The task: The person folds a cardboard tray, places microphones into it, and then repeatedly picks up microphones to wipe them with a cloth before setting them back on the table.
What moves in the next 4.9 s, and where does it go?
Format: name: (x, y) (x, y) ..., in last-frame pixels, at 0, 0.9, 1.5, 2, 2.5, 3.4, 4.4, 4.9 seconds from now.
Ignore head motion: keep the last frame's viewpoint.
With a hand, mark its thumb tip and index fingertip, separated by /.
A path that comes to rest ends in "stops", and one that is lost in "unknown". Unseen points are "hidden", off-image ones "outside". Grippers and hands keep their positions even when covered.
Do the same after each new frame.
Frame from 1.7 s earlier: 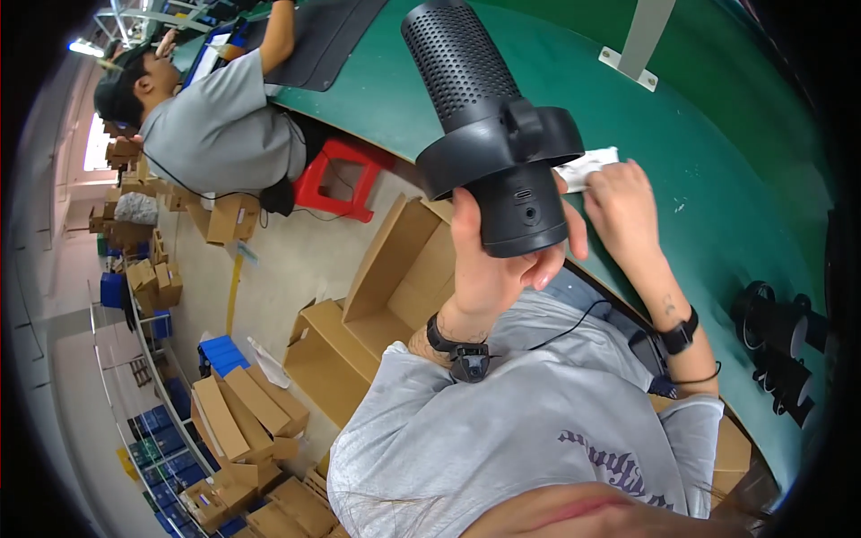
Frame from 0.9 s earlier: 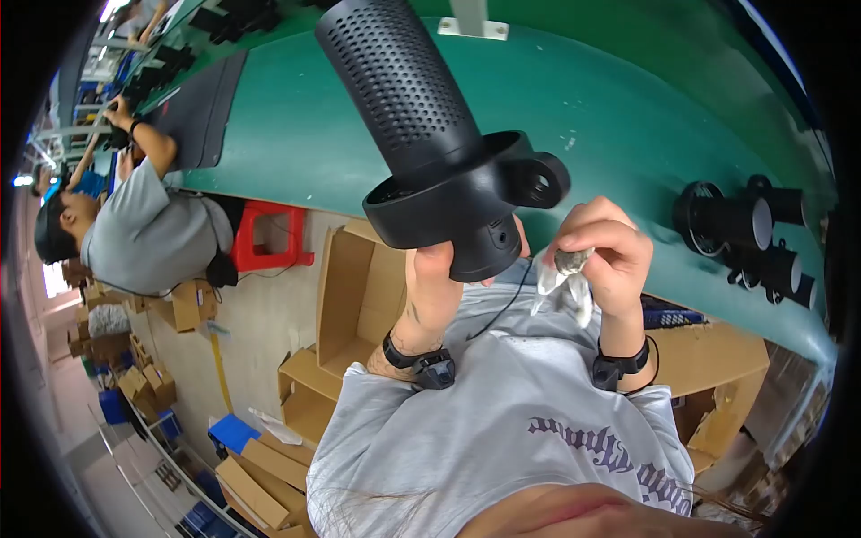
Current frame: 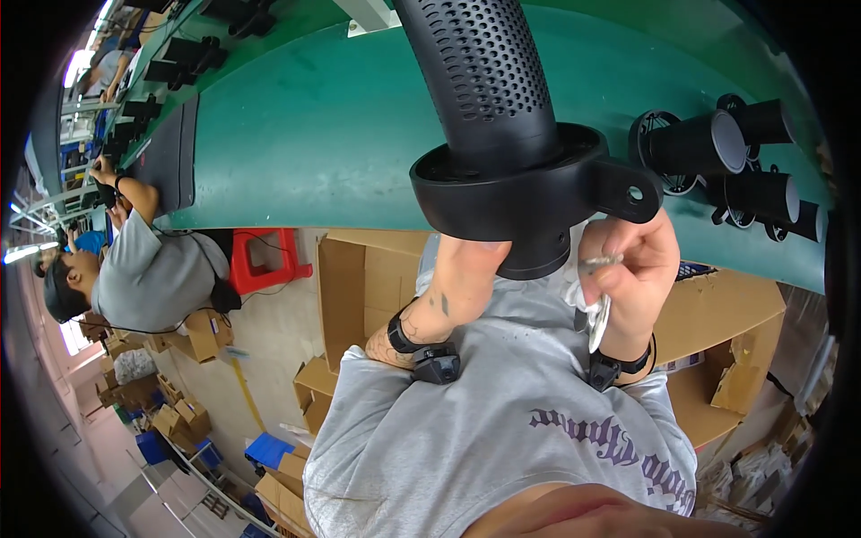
black microphone with ring mount: (500, 137) (501, 145) (504, 151) (451, 144) (449, 153) (449, 133) (573, 39) (609, 15)
white cloth glove: (589, 289) (557, 286) (569, 301) (582, 281) (539, 287) (547, 263) (398, 131) (398, 131)
left hand: (487, 227)/(514, 172) (523, 229)/(534, 185) (485, 225)/(512, 192) (422, 232)/(493, 194) (481, 250)/(484, 191) (459, 207)/(476, 171) (388, 124)/(372, 91) (242, 118)/(243, 111)
right hand: (589, 281)/(600, 245) (557, 258)/(588, 246) (590, 247)/(611, 245) (606, 254)/(618, 243) (507, 279)/(542, 271) (539, 213)/(575, 221) (541, 49)/(575, 14) outside

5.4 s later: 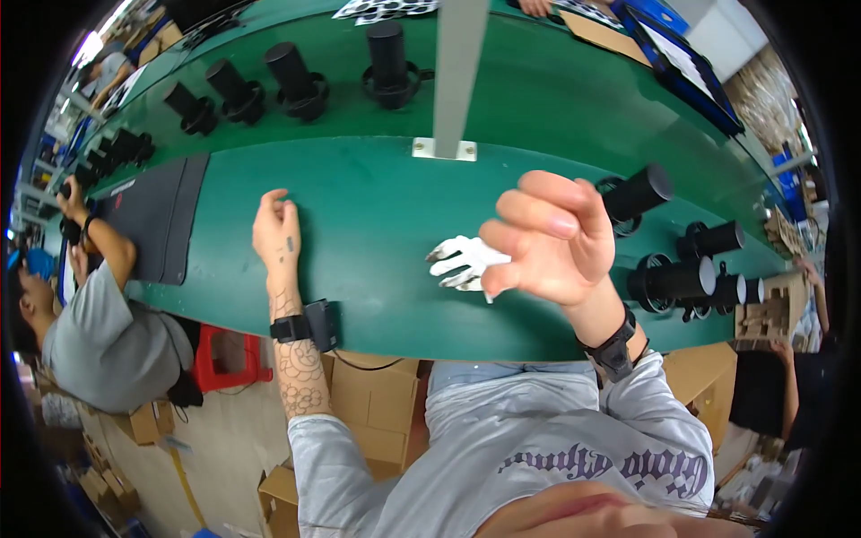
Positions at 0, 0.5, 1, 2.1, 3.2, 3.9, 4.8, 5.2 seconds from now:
pair of black microphones: (389, 67) (395, 82) (342, 103) (581, 512) (600, 449) (599, 443) (599, 415) (565, 443)
left hand: (289, 200)/(284, 190) (300, 198)/(298, 194) (298, 197)/(296, 194) outside/(626, 462) (590, 453)/(645, 427) (564, 438)/(651, 405) (596, 392)/(594, 366) (564, 385)/(577, 386)
right hand: (585, 173)/(579, 204) (367, 37)/(383, 8) (306, 83)/(299, 25) (751, 420)/(762, 343) (740, 523)/(746, 517) (740, 516)/(750, 509) (654, 437)/(663, 350) (624, 463)/(629, 405)

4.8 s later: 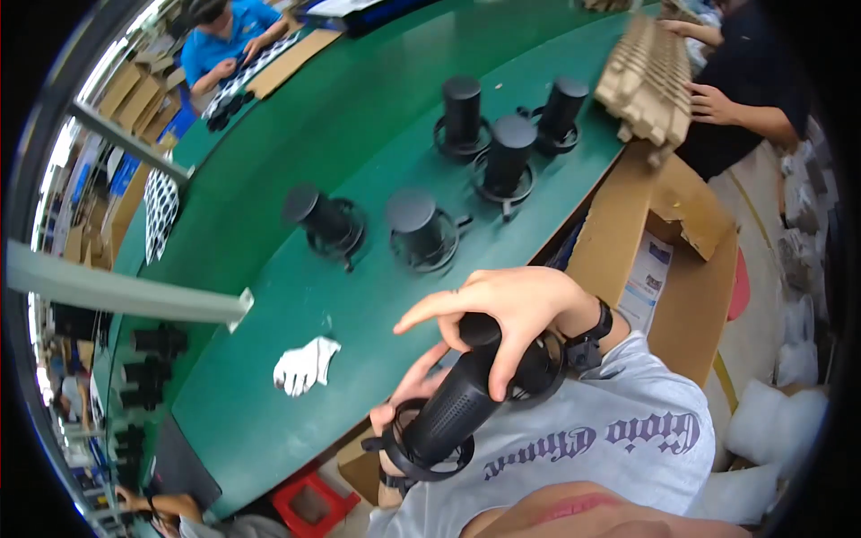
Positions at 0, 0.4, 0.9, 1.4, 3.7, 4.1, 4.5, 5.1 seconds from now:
pair of black microphones: (464, 397) (473, 427) (459, 340) (468, 347) (500, 408) (493, 358) (492, 363) (490, 368)
left hand: (391, 406)/(449, 348) (424, 389)/(457, 370) (447, 400)/(387, 353) (480, 409)/(421, 383) (464, 492)/(481, 464) (493, 451)/(423, 382) (493, 435)/(465, 402) (498, 447)/(535, 434)
right hand: (511, 397)/(418, 327) (528, 424)/(459, 383) (526, 283)/(475, 252) (503, 274)/(446, 266) (523, 408)/(464, 378) (541, 301)/(497, 254) (528, 292)/(460, 273) (520, 299)/(452, 283)

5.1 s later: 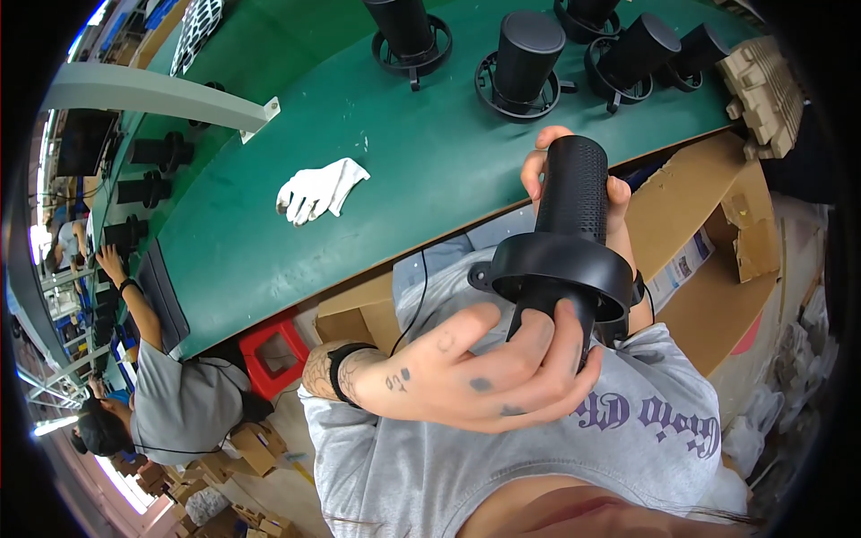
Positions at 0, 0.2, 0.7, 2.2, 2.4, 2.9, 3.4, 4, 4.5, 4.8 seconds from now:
pair of black microphones: (565, 249) (565, 248) (580, 248) (624, 177) (626, 181) (621, 206) (635, 190) (682, 179) (690, 186) (685, 190)
left hand: (540, 353)/(588, 350) (545, 357)/(575, 351) (551, 343)/(580, 345) (574, 344)/(604, 351) (570, 347)/(594, 352) (528, 352)/(538, 361) (550, 369)/(546, 363) (510, 293)/(521, 290) (521, 292)/(537, 287) (519, 284)/(543, 282)
right hand: (629, 182)/(538, 139) (626, 178)/(534, 137) (633, 176)/(555, 142) (687, 137)/(652, 90) (686, 140)/(649, 92) (678, 147)/(626, 104) (695, 161)/(651, 123) (747, 180)/(712, 128) (782, 191)/(733, 114) (771, 169)/(738, 116)

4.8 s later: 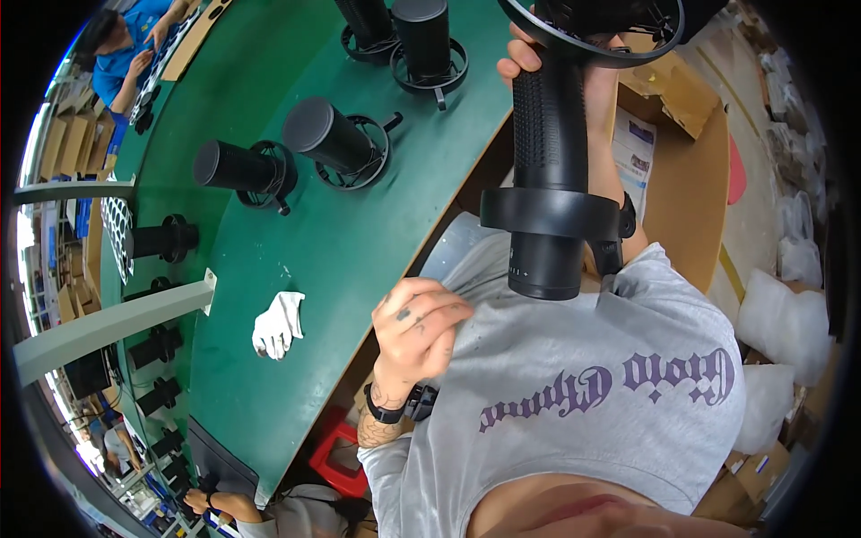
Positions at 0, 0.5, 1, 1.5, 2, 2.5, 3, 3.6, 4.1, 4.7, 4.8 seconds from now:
pair of black microphones: (552, 134) outside (485, 10) (485, 10) (485, 10) (485, 10) (485, 10) (485, 10) (485, 10) hidden hidden
pair of black microphones: (164, 241) (164, 241) (164, 241) (164, 241) (164, 241) (164, 241) (185, 203) (160, 242) (496, 235) (433, 276) (431, 275)
left hand: (447, 324)/(464, 313) (334, 363)/(340, 356) (316, 359)/(318, 346) (242, 348)/(230, 346) (255, 430)/(249, 435) (237, 442)/(237, 452) (240, 442)/(243, 453) (236, 440)/(239, 452) (259, 403)/(237, 399) (426, 362)/(341, 357) (421, 362)/(347, 361)
right hand: (624, 38)/(543, 22) outside outside outside unknown

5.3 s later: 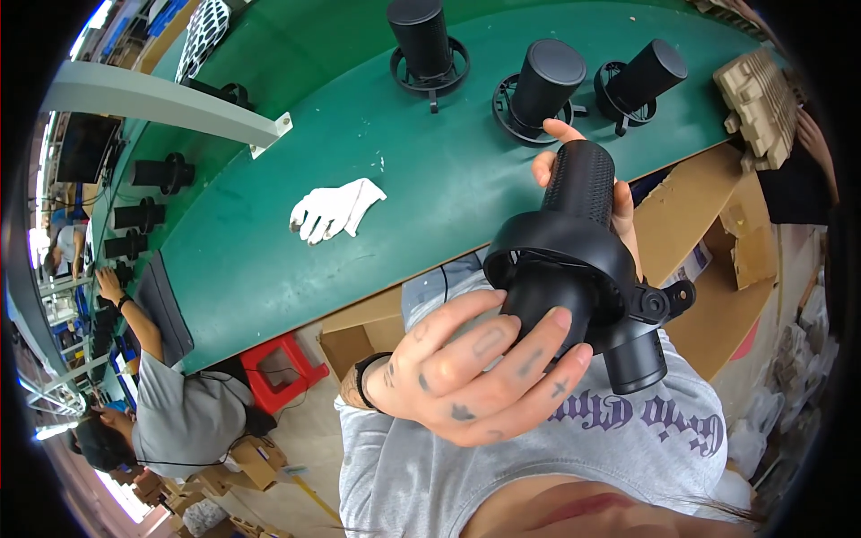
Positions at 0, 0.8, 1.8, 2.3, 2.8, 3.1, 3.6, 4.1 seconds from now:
pair of black microphones: (576, 266) (579, 273) (582, 293) (592, 291) (620, 227) (610, 226) (621, 220) (605, 243)
left hand: (551, 341)/(581, 347) (534, 384)/(543, 383) (537, 390)/(538, 392) (566, 398)/(570, 394) (586, 426)/(552, 342) (598, 395)/(549, 336) (582, 398)/(576, 370) (544, 407)/(548, 365)
right hand: (644, 184)/(543, 131) (640, 194)/(536, 146) (609, 194)/(498, 182) (601, 204)/(511, 206) (689, 172)/(649, 142) (693, 184)/(652, 143) (701, 187)/(663, 138) (704, 190)/(658, 144)

